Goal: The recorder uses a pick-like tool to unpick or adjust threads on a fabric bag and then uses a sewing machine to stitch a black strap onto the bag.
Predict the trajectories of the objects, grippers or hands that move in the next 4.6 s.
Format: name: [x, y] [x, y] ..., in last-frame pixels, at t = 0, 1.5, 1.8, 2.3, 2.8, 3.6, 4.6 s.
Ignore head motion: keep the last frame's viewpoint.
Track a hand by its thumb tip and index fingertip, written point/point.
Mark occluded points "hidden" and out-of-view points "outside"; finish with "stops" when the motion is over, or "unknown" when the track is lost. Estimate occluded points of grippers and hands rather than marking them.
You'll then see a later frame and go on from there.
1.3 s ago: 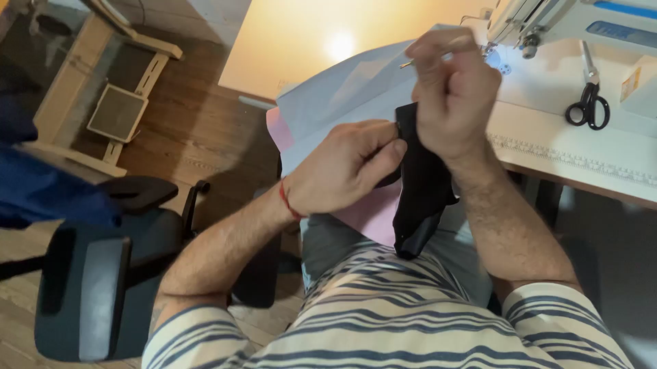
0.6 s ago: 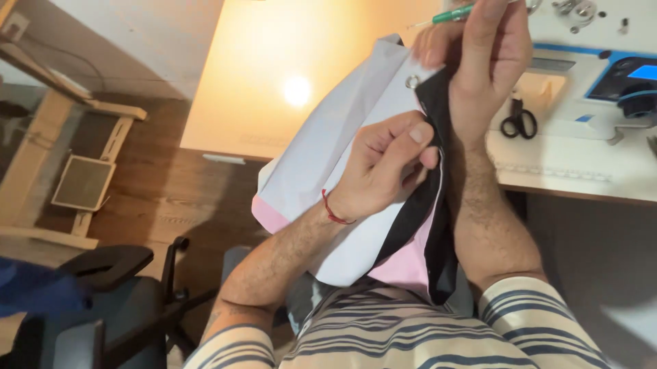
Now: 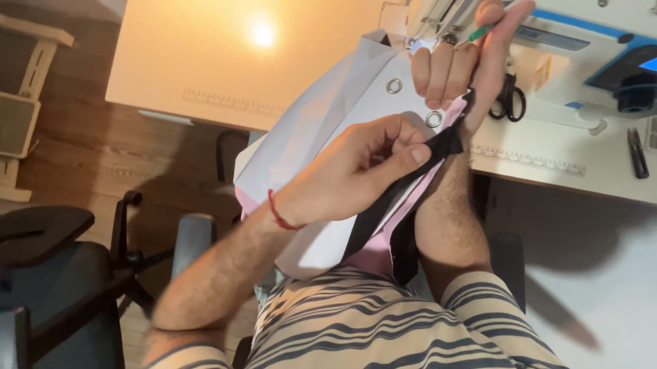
white and pink fabric bag with black strap: [354, 169] [373, 161] [389, 178] [319, 156] [313, 121] [305, 106] [305, 105]
green seam ripper with clear handle: [480, 32] [482, 139] [524, 148] [415, 92] [399, 92] [389, 69] [381, 63]
left hand: [423, 153]/[421, 164] [430, 120]/[433, 129] [486, 147]/[483, 134] [366, 78]/[361, 81] [342, 76]/[341, 73] [340, 72]/[339, 69] [343, 72]/[339, 68]
right hand: [521, 31]/[479, 28] [444, 139]/[471, 130] [467, 161]/[501, 143] [381, 114]/[402, 89] [373, 111]/[389, 93] [395, 58]/[388, 76] [384, 50]/[384, 72]

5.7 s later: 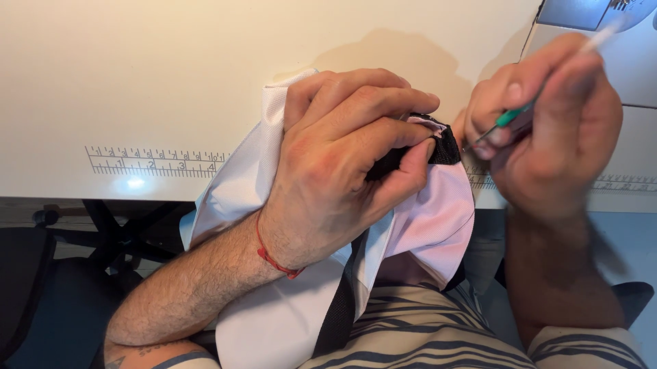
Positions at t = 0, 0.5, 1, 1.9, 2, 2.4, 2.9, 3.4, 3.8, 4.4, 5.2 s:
green seam ripper with clear handle: [529, 103] [533, 138] [530, 142] [534, 123] [541, 131] [538, 134] [529, 118] [542, 129] [530, 118] [511, 120] [548, 128]
left hand: [426, 153]/[418, 142] [428, 155]/[421, 142] [428, 155]/[421, 142] [434, 148]/[427, 141] [434, 151]/[425, 141] [435, 150]/[425, 142] [433, 149]/[428, 140] [436, 148]/[428, 141] [436, 148]/[425, 141] [438, 150]/[430, 141] [433, 161]/[421, 157]
right hand: [554, 71]/[498, 123] [572, 152]/[525, 126] [568, 155]/[527, 126] [592, 101]/[524, 129] [595, 124]/[538, 126] [596, 139]/[538, 121] [577, 103]/[513, 130] [594, 125]/[531, 126] [595, 112]/[527, 129] [571, 93]/[505, 129] [604, 137]/[540, 128]

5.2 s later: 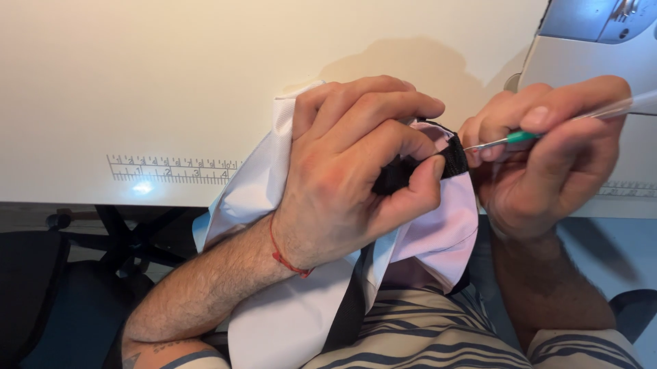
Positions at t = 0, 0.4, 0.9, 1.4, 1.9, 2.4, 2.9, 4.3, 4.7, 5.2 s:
white and pink fabric bag with black strap: [345, 231] [351, 234] [376, 271] [373, 275] [365, 273] [359, 276] [354, 276] [358, 272] [360, 273] [363, 274]
green seam ripper with clear handle: [542, 131] [539, 149] [525, 168] [534, 159] [524, 164] [523, 161] [516, 162] [487, 142] [495, 151] [510, 153]
left hand: [430, 164]/[418, 160] [443, 172]/[420, 161] [440, 195]/[462, 161] [444, 160]/[442, 148] [441, 153]/[433, 144] [444, 162]/[434, 148] [444, 160]/[434, 147] [453, 164]/[444, 155] [450, 156]/[440, 151] [449, 163]/[445, 154]
right hand: [595, 139]/[535, 131] [479, 187]/[531, 156] [456, 192]/[512, 177] [456, 182]/[493, 148] [570, 169]/[533, 163] [572, 155]/[522, 158] [560, 154]/[513, 164] [520, 112]/[469, 145] [529, 123]/[472, 153] [559, 141]/[504, 155]

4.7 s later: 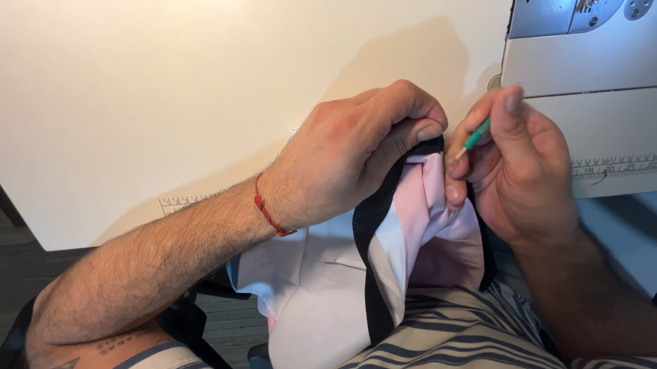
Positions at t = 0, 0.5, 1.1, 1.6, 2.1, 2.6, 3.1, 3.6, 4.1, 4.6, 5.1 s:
white and pink fabric bag with black strap: [368, 248] [371, 250] [371, 250] [373, 250] [377, 243] [378, 243] [380, 242] stops
green seam ripper with clear handle: [483, 128] [498, 129] [486, 128] [480, 126] [485, 117] [487, 123] [477, 118] [502, 119] [502, 125] [483, 125] [472, 124]
left hand: [429, 131]/[421, 129] [429, 137]/[425, 130] [429, 139]/[427, 132] [420, 151]/[431, 129] [416, 144]/[432, 124] [405, 143]/[433, 117] [409, 142]/[437, 113] [417, 133]/[433, 111] [416, 135]/[427, 113] [414, 135]/[426, 111] [412, 139]/[427, 116]
right hand: [508, 98]/[462, 133] [540, 111]/[495, 132] [526, 99]/[480, 121] [506, 94]/[464, 126] [525, 81]/[479, 108] [519, 94]/[475, 119] [505, 87]/[465, 120] [549, 91]/[500, 130] [542, 108]/[497, 128] [520, 102]/[477, 125] [502, 98]/[461, 127]

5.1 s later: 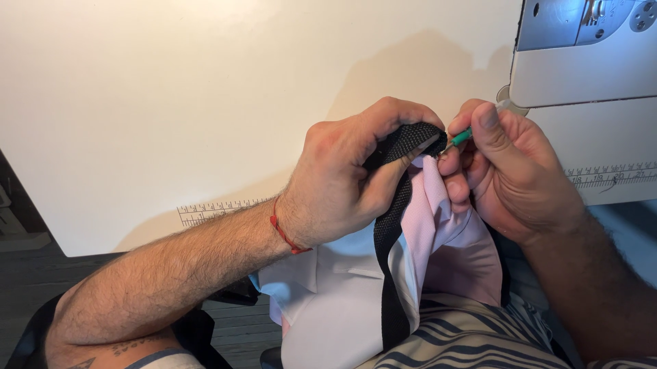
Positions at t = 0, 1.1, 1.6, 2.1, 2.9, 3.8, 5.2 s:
white and pink fabric bag with black strap: [383, 249] [388, 259] [397, 273] [406, 260] [387, 253] [391, 240] [389, 247]
green seam ripper with clear handle: [468, 133] [484, 180] [460, 190] [598, 222] [487, 198] [461, 161] [470, 167]
left hand: [407, 150]/[421, 128] [413, 159]/[430, 147] [411, 158]/[419, 152] [408, 149]/[414, 149] [393, 188]/[403, 171] [402, 156]/[411, 144] [381, 163]/[392, 160]
right hand: [497, 108]/[458, 136] [433, 181]/[474, 193] [415, 184]/[454, 203] outside/[579, 211] [502, 201]/[495, 202] [480, 164]/[459, 163] [484, 170]/[487, 158]

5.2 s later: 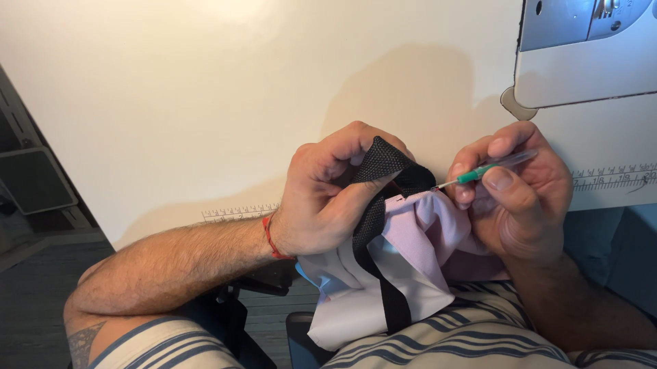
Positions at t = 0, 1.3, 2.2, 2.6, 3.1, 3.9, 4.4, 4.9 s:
green seam ripper with clear handle: [483, 171] [466, 156] [462, 155] [461, 148] [461, 149] [462, 149] [461, 146] [452, 152]
left hand: [385, 170]/[396, 167] [391, 165]/[403, 160] [391, 151]/[403, 138] [392, 149]/[402, 143] [387, 149]/[398, 144] [391, 146]/[407, 136] [392, 141]/[407, 132] [397, 141]/[408, 129]
right hand: [497, 174]/[500, 162] [481, 157]/[483, 143] [478, 160]/[484, 142] [478, 151]/[475, 121] [477, 155]/[485, 137] [475, 156]/[481, 137] [477, 149]/[484, 133] [466, 155]/[466, 132]

